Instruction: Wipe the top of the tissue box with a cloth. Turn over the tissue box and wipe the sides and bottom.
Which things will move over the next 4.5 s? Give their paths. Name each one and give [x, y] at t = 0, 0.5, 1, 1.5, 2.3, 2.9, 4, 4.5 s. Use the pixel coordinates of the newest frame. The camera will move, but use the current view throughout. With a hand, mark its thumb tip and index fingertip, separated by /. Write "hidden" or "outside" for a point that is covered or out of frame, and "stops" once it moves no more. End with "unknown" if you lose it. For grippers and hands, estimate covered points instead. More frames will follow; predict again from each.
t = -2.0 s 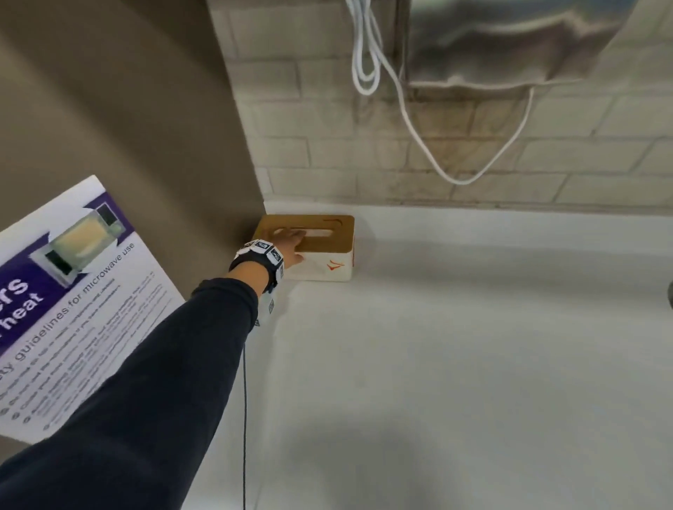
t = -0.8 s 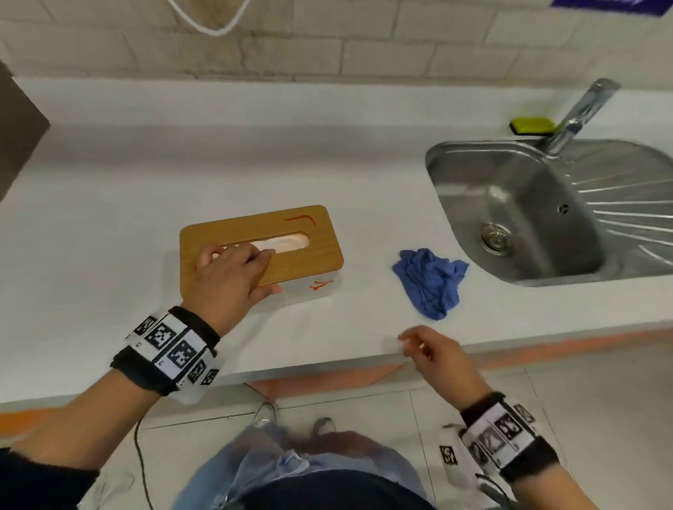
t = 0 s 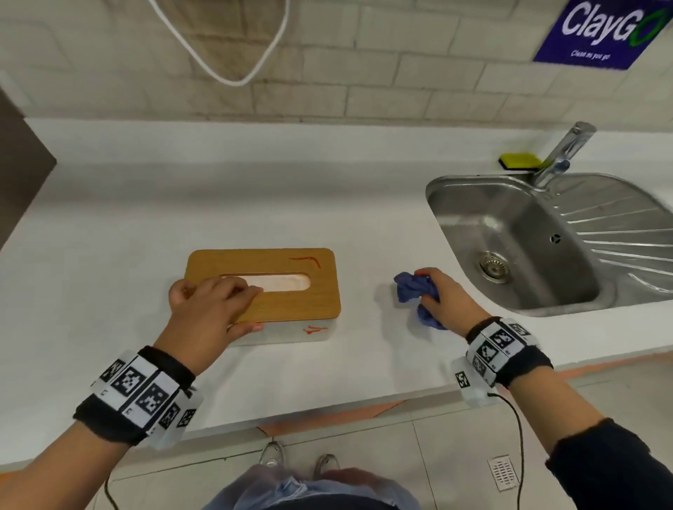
white tissue box with wooden lid: [263, 293] [228, 298] [231, 296] [245, 282] [257, 282] [252, 285] [247, 313] [252, 304]
blue cloth: [420, 294] [249, 274] [285, 295] [287, 266] [214, 328] [268, 294] [308, 273] [309, 295]
left hand: [265, 325]/[260, 300] [215, 318]/[224, 303] [214, 321]/[224, 301] [262, 312]/[226, 251] [203, 341]/[170, 238] [218, 341]/[206, 250] [236, 281]/[254, 270] [222, 276]/[249, 258]
right hand: [426, 297]/[414, 277] [261, 288]/[262, 278] [287, 305]/[300, 299] [277, 242]/[278, 248] [205, 315]/[187, 310] [253, 269]/[242, 274] [307, 271]/[305, 252] [313, 287]/[300, 278]

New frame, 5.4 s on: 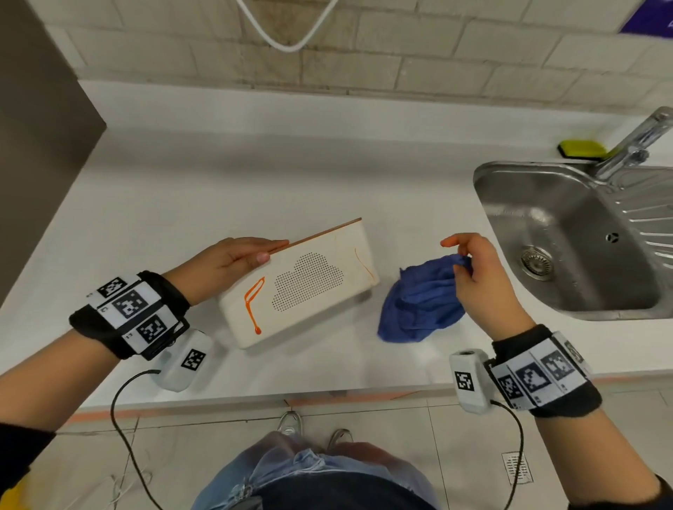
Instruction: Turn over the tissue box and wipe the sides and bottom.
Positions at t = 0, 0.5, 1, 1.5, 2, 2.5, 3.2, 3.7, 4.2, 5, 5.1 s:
white tissue box with wooden lid: [300, 284] [302, 283] [301, 284] [294, 281] [297, 275] [288, 278] [295, 272] [296, 282] [295, 274] [269, 282] [259, 279]
blue cloth: [423, 300] [403, 313] [406, 269] [333, 236] [390, 305] [327, 239] [232, 315] [334, 321] [249, 295] [361, 298] [356, 303]
left hand: [273, 251]/[298, 240] [276, 252]/[298, 241] [272, 249]/[297, 241] [267, 244]/[291, 238] [262, 236]/[286, 236] [251, 219]/[282, 240] [262, 248]/[278, 234] [273, 250]/[282, 235] [254, 238]/[280, 238] [249, 289]/[273, 245] [233, 292]/[261, 256]
right hand: [463, 265]/[444, 242] [411, 307]/[416, 286] [403, 263]/[400, 259] [330, 261]/[331, 237] [391, 300]/[391, 305] [320, 263]/[323, 240] [243, 338]/[229, 332] [338, 326]/[337, 328] [230, 321]/[233, 291] [356, 302]/[355, 300] [350, 311]/[348, 308]

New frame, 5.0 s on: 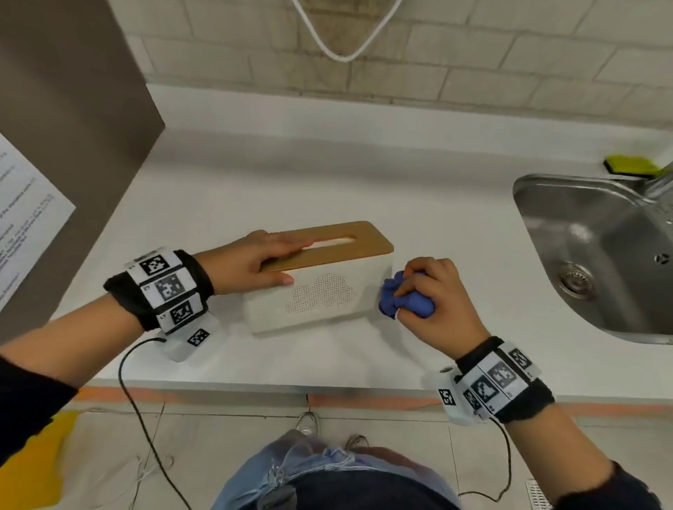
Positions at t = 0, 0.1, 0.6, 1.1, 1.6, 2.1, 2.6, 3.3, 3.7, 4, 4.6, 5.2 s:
white tissue box with wooden lid: [318, 276] [309, 272] [289, 250] [310, 248] [265, 213] [269, 216] [283, 228] [274, 221] stops
blue cloth: [404, 299] [398, 303] [406, 316] [346, 233] [277, 197] [301, 244] [379, 241] [316, 216] [301, 205] [267, 222] [291, 194] [268, 242]
left hand: [300, 280]/[322, 242] [286, 282]/[311, 251] [362, 302]/[337, 260] [286, 222]/[310, 203] [245, 176]/[270, 165] [246, 178]/[272, 168] [256, 192]/[283, 179] [250, 182]/[278, 173] [249, 176]/[274, 168] [247, 175]/[274, 166] [256, 181]/[278, 170] [248, 171]/[275, 165]
right hand: [399, 301]/[397, 300] [393, 309]/[390, 307] [405, 321]/[398, 313] [348, 234]/[345, 212] [273, 199]/[258, 194] [290, 256]/[289, 261] [377, 233]/[375, 239] [339, 212]/[323, 189] [286, 231]/[291, 199] [249, 243]/[245, 222] [274, 200]/[277, 189] [255, 277]/[243, 252]

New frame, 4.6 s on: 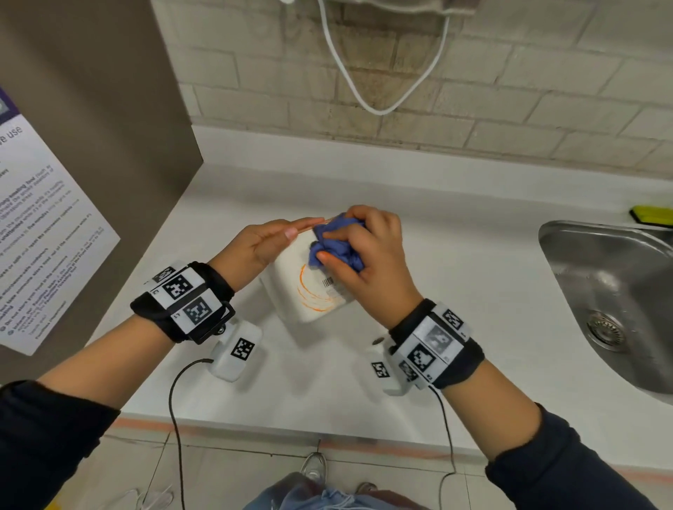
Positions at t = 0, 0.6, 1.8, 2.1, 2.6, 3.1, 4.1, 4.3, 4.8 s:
white tissue box with wooden lid: [312, 270] [314, 266] [320, 257] [322, 258] [320, 260] [306, 257] [314, 262] [336, 295] [317, 285]
blue cloth: [336, 244] [311, 289] [436, 315] [416, 357] [411, 349] [337, 236] [379, 270] [422, 280] [427, 327]
left hand: [304, 230]/[324, 220] [295, 220]/[323, 216] [294, 219]/[320, 213] [301, 218]/[319, 213] [295, 218]/[316, 212] [289, 214]/[312, 209] [295, 219]/[318, 217] [319, 276]/[337, 243] [341, 359]/[327, 303]
right hand: [321, 249]/[322, 238] [298, 324]/[287, 298] [457, 265]/[458, 280] [450, 339]/[440, 319] [418, 352]/[405, 340] [331, 247]/[331, 221] [368, 294]/[373, 292] [411, 292]/[411, 291] [423, 325]/[418, 326]

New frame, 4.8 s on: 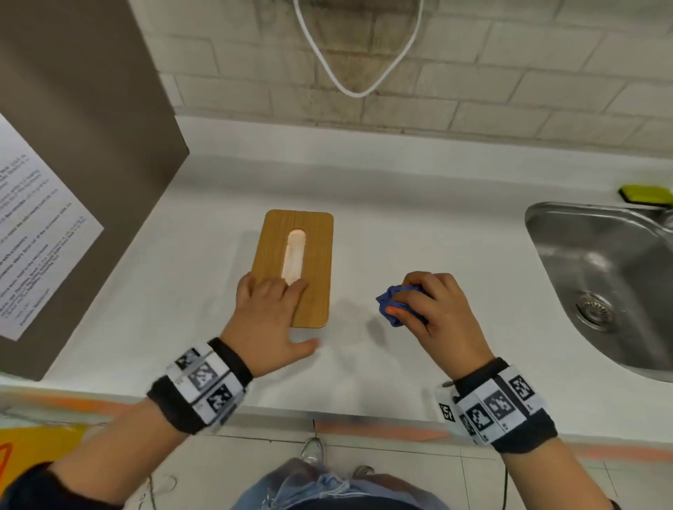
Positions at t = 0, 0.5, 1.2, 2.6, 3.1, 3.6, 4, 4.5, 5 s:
white tissue box with wooden lid: [293, 267] [291, 286] [272, 292] [282, 299] [285, 287] [280, 295] [288, 306] [276, 287] [275, 277]
blue cloth: [399, 304] [364, 288] [292, 253] [342, 250] [253, 339] [330, 299] [386, 296] [394, 318] [402, 301]
left hand: [316, 338]/[304, 285] [241, 301]/[257, 262] [224, 293]/[244, 270] [229, 298]/[253, 273] [226, 294]/[250, 273] [226, 298]/[251, 273] [241, 326]/[267, 290] [322, 321]/[293, 283] [350, 304]/[318, 268]
right hand: [394, 302]/[391, 304] [367, 257]/[365, 261] [296, 262]/[291, 247] [351, 248]/[333, 250] [265, 335]/[245, 342] [336, 300]/[335, 310] [402, 283]/[388, 293] [391, 309]/[391, 319] [400, 292]/[400, 304]

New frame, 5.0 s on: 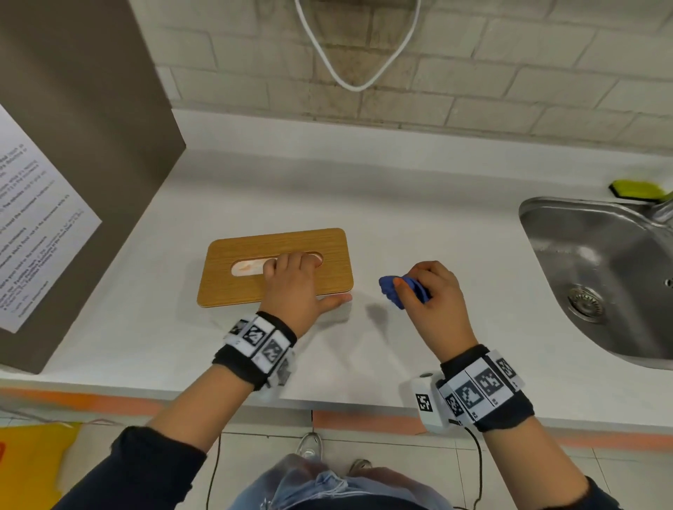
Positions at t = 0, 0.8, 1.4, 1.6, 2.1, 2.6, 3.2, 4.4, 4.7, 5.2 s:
white tissue box with wooden lid: [276, 268] [280, 276] [277, 264] [278, 265] [284, 263] [286, 263] [288, 266] [276, 269] [274, 262] [305, 269]
blue cloth: [402, 290] [293, 213] [290, 279] [298, 285] [369, 258] [388, 289] [369, 353] [266, 264] [292, 282] [393, 248]
left hand: [351, 294]/[318, 259] [255, 248]/[269, 246] [241, 236]/[260, 240] [245, 235]/[265, 237] [244, 230]/[264, 235] [241, 236]/[265, 239] [243, 236]/[266, 235] [240, 224]/[270, 225] [231, 228]/[260, 230] [278, 255]/[287, 248]
right hand: [400, 281]/[400, 293] [290, 202]/[283, 203] [275, 315]/[269, 306] [290, 327]/[286, 321] [359, 284]/[356, 278] [404, 275]/[402, 265] [365, 379]/[363, 309] [249, 274]/[238, 250] [288, 300]/[280, 290] [394, 239]/[406, 219]

